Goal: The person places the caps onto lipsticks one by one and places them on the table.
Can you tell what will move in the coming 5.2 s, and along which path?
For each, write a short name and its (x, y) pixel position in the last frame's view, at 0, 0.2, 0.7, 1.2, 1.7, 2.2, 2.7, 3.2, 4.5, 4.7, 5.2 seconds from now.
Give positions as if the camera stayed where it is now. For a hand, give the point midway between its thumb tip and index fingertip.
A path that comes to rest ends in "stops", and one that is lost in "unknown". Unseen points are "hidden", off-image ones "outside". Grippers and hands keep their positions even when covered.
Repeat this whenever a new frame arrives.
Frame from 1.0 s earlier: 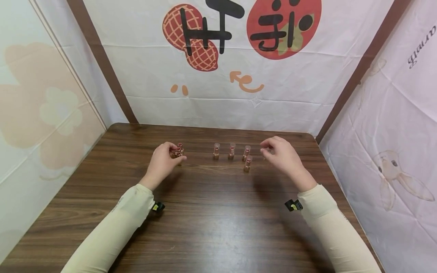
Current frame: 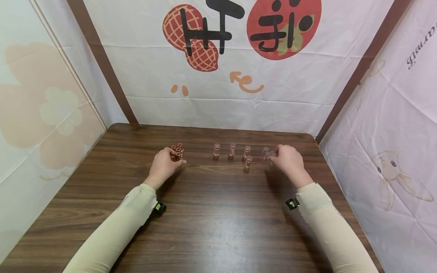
gold lipstick with red tip: (180, 156) (179, 157) (179, 156) (180, 157) (180, 157) (179, 158) (190, 160) (208, 163) (222, 166) stops
clear lipstick cap: (272, 155) (272, 155) (272, 154) (273, 154) (274, 152) (271, 149) (261, 145) (247, 142) (227, 155) (226, 157) (224, 160)
left hand: (171, 158) (171, 158) (171, 159) (172, 163) (172, 163) (172, 164) (183, 164) (201, 167) (214, 170) stops
right hand: (264, 156) (263, 157) (264, 157) (264, 157) (265, 154) (260, 149) (251, 145) (238, 142) (219, 153) (219, 155) (216, 159)

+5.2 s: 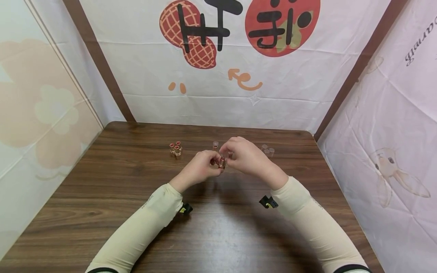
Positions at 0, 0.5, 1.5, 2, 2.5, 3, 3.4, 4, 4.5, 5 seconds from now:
gold lipstick with red tip: (221, 164) (221, 164) (230, 162) stops
clear lipstick cap: (223, 159) (222, 159) (231, 157) stops
left hand: (214, 168) (215, 167) (221, 165) (223, 165) (222, 166) (219, 162) (206, 155) (185, 147) (159, 143) (160, 149)
right hand: (215, 157) (214, 155) (229, 145) (231, 145) (232, 146) (231, 146) (232, 147) (231, 148) (232, 149) (237, 151)

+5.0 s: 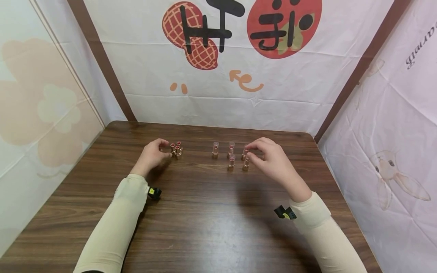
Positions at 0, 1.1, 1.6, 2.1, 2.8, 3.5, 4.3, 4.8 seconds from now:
gold lipstick with red tip: (173, 149) (173, 150) (169, 148) (166, 139) (184, 144) (206, 158) (214, 165) (217, 170)
clear lipstick cap: hidden hidden hidden hidden (272, 154) (272, 153) (274, 150) (260, 151)
left hand: (161, 148) (166, 151) (162, 150) (159, 141) (179, 148) (199, 163) (207, 171) (210, 174)
right hand: (237, 152) (244, 153) (253, 148) (262, 145) (265, 149) (263, 151) (266, 146) (254, 147)

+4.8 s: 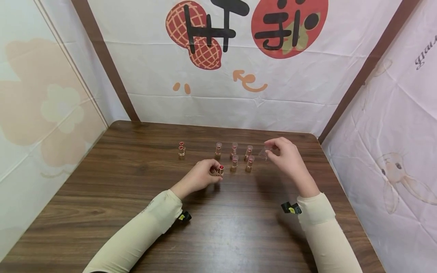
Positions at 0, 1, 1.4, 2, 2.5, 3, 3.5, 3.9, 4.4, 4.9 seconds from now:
gold lipstick with red tip: (221, 171) (229, 180) (229, 180) (229, 180) (229, 179) (229, 179) (224, 173) (218, 166) stops
clear lipstick cap: (264, 152) (237, 166) (232, 172) (230, 175) (230, 175) (230, 173) (225, 167) (218, 161) stops
left hand: (213, 175) (220, 184) (221, 184) (221, 182) (221, 182) (222, 181) (217, 175) (211, 167) stops
right hand: (257, 148) (231, 164) (225, 171) (223, 173) (222, 173) (223, 170) (230, 164) (233, 161) (235, 159) (237, 157)

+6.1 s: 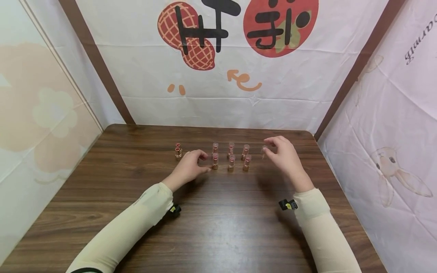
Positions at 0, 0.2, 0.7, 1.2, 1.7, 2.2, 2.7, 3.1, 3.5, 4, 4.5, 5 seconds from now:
gold lipstick with red tip: (178, 153) (178, 153) (178, 153) (178, 153) (178, 153) (178, 153) (179, 152) (179, 152) (180, 150) (197, 155) (215, 167) (224, 175)
clear lipstick cap: (265, 154) (265, 154) (265, 154) (265, 154) (265, 154) (267, 153) (267, 149) (265, 147) (265, 146) (260, 145) (251, 149) (237, 160)
left hand: (200, 163) (199, 163) (196, 163) (190, 158) (173, 151) (169, 154) (171, 156) (171, 156) (174, 155) (190, 160) (207, 171) (215, 179)
right hand: (255, 145) (258, 147) (259, 149) (257, 152) (258, 152) (262, 149) (261, 145) (260, 144) (259, 143) (255, 142) (245, 147) (231, 157)

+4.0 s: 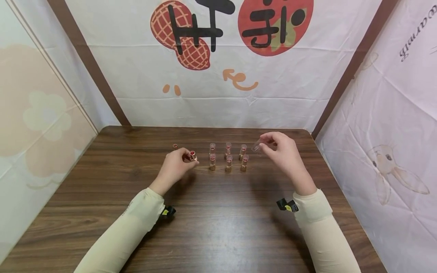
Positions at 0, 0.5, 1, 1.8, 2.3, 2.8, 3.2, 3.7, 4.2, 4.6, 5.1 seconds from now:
gold lipstick with red tip: (193, 156) (212, 167) (221, 176) (223, 179) (222, 179) (222, 179) (222, 177) (220, 173) stops
clear lipstick cap: (257, 145) (247, 149) (234, 161) (225, 172) (223, 175) (223, 175) (223, 171) (221, 167) stops
left hand: (187, 161) (204, 172) (213, 180) (215, 182) (215, 182) (216, 182) (215, 181) (212, 176) (211, 178) (210, 178) (192, 164)
right hand: (252, 142) (242, 147) (227, 157) (217, 169) (216, 171) (215, 173) (220, 165) (228, 158) (234, 153) (237, 151) (247, 145)

